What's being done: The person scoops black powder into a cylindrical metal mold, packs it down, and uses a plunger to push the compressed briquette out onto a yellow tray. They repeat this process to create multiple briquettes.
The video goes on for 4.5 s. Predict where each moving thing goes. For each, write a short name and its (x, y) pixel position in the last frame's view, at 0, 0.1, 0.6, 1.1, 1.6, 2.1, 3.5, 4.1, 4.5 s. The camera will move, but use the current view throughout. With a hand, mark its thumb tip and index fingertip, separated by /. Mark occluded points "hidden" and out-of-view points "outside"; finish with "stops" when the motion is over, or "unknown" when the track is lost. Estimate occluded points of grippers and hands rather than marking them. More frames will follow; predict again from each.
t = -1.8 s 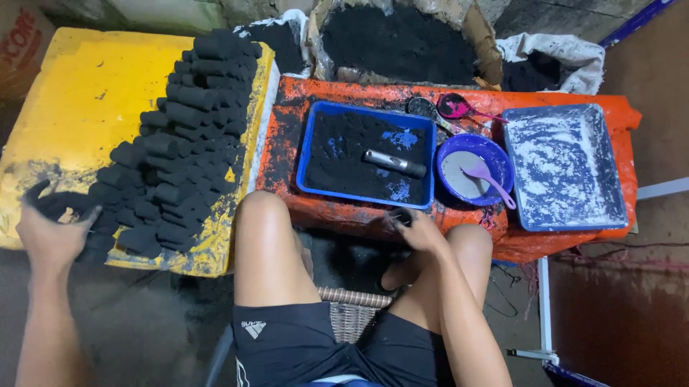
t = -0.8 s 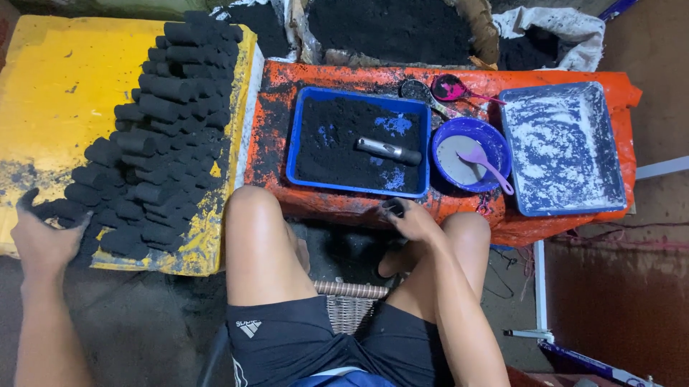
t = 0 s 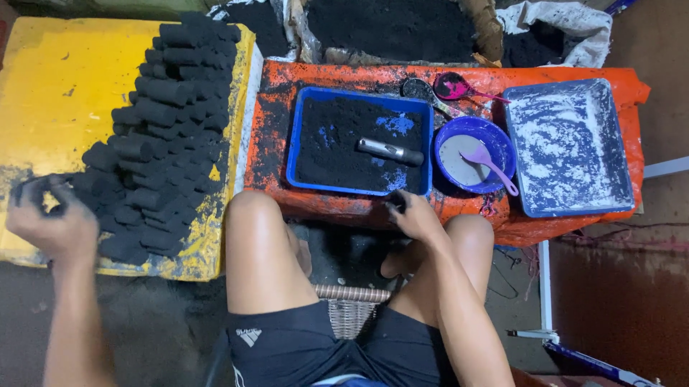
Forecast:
silver metal tube mold: (380, 148) (380, 148) (372, 140) (364, 112) (342, 99) (337, 98) (381, 112) (377, 133) (365, 127)
black plunger rod: (413, 158) (413, 158) (395, 151) (379, 135) (383, 122) (383, 113) (439, 120) (428, 121) (416, 119)
left hand: (45, 178)/(49, 181) (112, 168)/(108, 172) (348, 140)/(345, 136) (365, 98)/(346, 89) (330, 81)/(318, 82) (323, 81)/(313, 81) (373, 96)/(366, 113) (368, 146)/(373, 120) (362, 136)/(361, 129)
right hand: (389, 205)/(388, 200) (394, 190)/(394, 184) (399, 163)/(397, 143) (377, 140)/(387, 118) (391, 125)/(391, 128) (383, 121)/(390, 119) (464, 105)/(456, 113) (448, 105)/(444, 115) (441, 101)/(431, 118)

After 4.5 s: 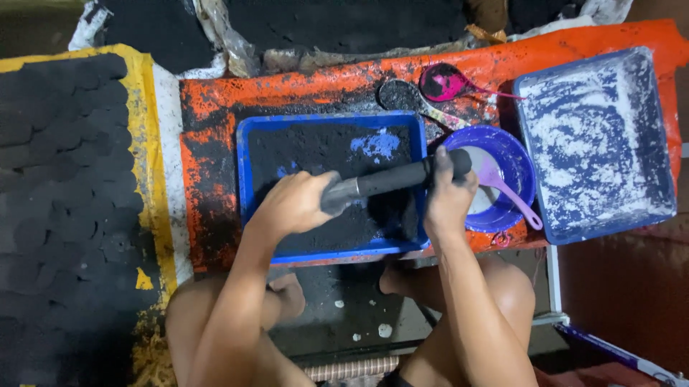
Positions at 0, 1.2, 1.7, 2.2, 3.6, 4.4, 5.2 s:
silver metal tube mold: (340, 193) (316, 159) (345, 188) (329, 196) (326, 199) stops
black plunger rod: (411, 174) (482, 162) (386, 158) (376, 163) stops
left hand: (339, 211)/(335, 194) (318, 169)/(311, 150) (351, 191)/(349, 173) (324, 210)/(326, 200) (325, 226)/(329, 189) (322, 216)/(314, 213) (314, 205)/(320, 208)
right hand: (445, 148)/(432, 170) (531, 135)/(530, 150) (402, 164)/(415, 157) (360, 209)/(348, 203) (349, 211)/(345, 203) (357, 213)/(339, 209) (346, 217)/(334, 201)

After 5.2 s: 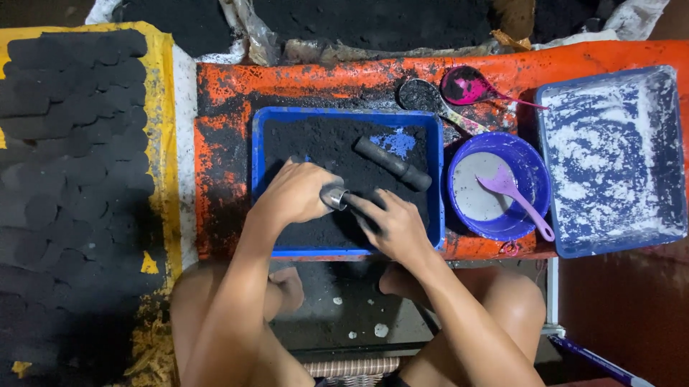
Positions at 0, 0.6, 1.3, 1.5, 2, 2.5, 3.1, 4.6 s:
silver metal tube mold: (334, 197) (355, 187) (349, 192) (343, 190) (347, 182) (355, 174) (363, 173) (331, 215)
left hand: (327, 202)/(332, 204) (338, 170)/(357, 177) (343, 207)/(350, 171) (344, 207)/(349, 188) (336, 197)/(344, 168) (338, 187)/(354, 168) (350, 183)/(362, 168) (291, 186)/(295, 164)
right hand: (359, 215)/(347, 199) (373, 199)/(366, 195) (374, 205)/(364, 190) (379, 203)/(363, 189) (366, 215)/(355, 207) (379, 183)/(377, 187) (368, 190)/(369, 190) (330, 229)/(330, 202)

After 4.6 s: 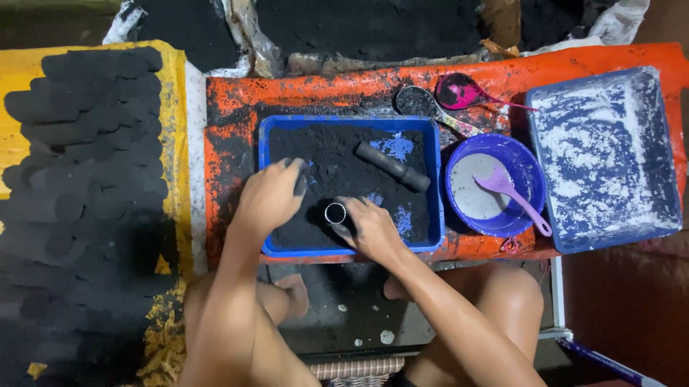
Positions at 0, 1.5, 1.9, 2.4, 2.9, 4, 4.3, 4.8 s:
silver metal tube mold: (336, 214) (370, 190) stops
left hand: (299, 186)/(302, 166) (364, 176)/(357, 164) (384, 191)/(378, 177) (351, 185)/(340, 158) (341, 208)/(343, 183) (327, 202)/(334, 172) (343, 195)/(342, 174) (380, 208)/(374, 173)
right hand: (336, 227)/(336, 201) (358, 206)/(370, 183) stops

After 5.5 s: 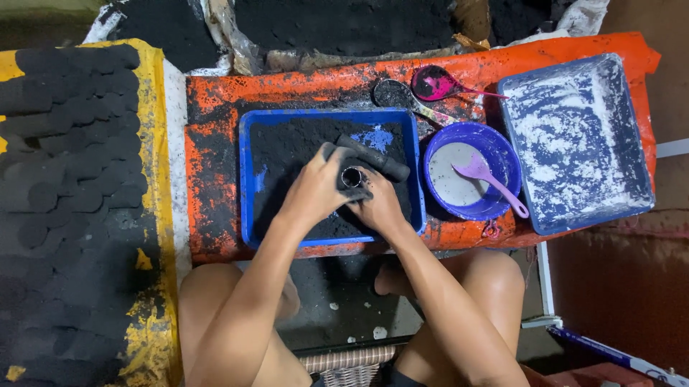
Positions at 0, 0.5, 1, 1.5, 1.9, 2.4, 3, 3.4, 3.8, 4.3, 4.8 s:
silver metal tube mold: (351, 177) (352, 177) (350, 181) (349, 180) (342, 188) (341, 189) (346, 186) (365, 205) (346, 181) (346, 191) (347, 189)
black plunger rod: (374, 158) (374, 158) (374, 158) (379, 162) (383, 180) (362, 175) (378, 166) (388, 192) (384, 162) (369, 170) (363, 174)
left hand: (361, 191)/(349, 155) (346, 179)/(337, 160) (349, 197)/(349, 166) (349, 196)/(344, 169) (344, 198)/(342, 171) (344, 197)/(344, 183) (356, 206)/(346, 169) (362, 204)/(371, 174) (323, 197)/(329, 170) (360, 207)/(345, 163) (346, 198)/(346, 173)
right hand: (338, 194)/(349, 171) (340, 195)/(350, 171) (358, 203)/(363, 169) (386, 178)/(396, 158) (402, 177)/(415, 171) (371, 175)/(375, 147) (385, 160)/(404, 140) (375, 194)/(390, 180) (406, 146)/(419, 142) (377, 174)/(398, 153) (374, 178)/(378, 147)

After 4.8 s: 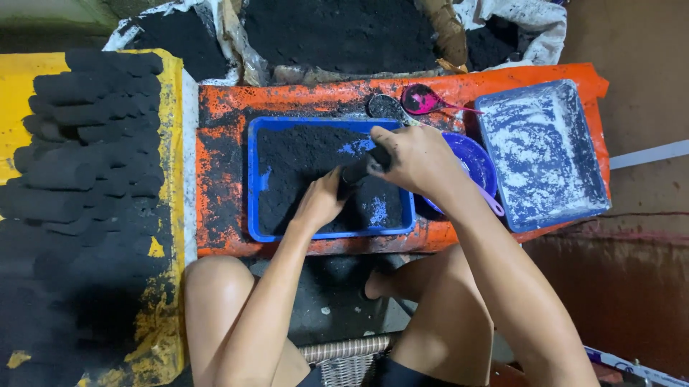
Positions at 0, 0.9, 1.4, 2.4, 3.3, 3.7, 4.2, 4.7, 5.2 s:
black plunger rod: (364, 167) (353, 172) (354, 169) (352, 173) stops
left hand: (344, 194)/(345, 172) (345, 197)/(345, 172) (352, 195)/(353, 168) (370, 180)/(371, 187) (355, 183)/(353, 194) (359, 178)/(359, 184) (365, 177)/(369, 190) (364, 179)/(361, 193) (368, 176)/(371, 191)
right hand: (373, 169)/(377, 143) (359, 181)/(343, 147) (349, 173)/(354, 151) (365, 173)/(343, 165) (360, 178)/(353, 160) (367, 178)/(342, 169) (362, 180)/(351, 162) (370, 168)/(362, 172) (371, 180)/(363, 171)

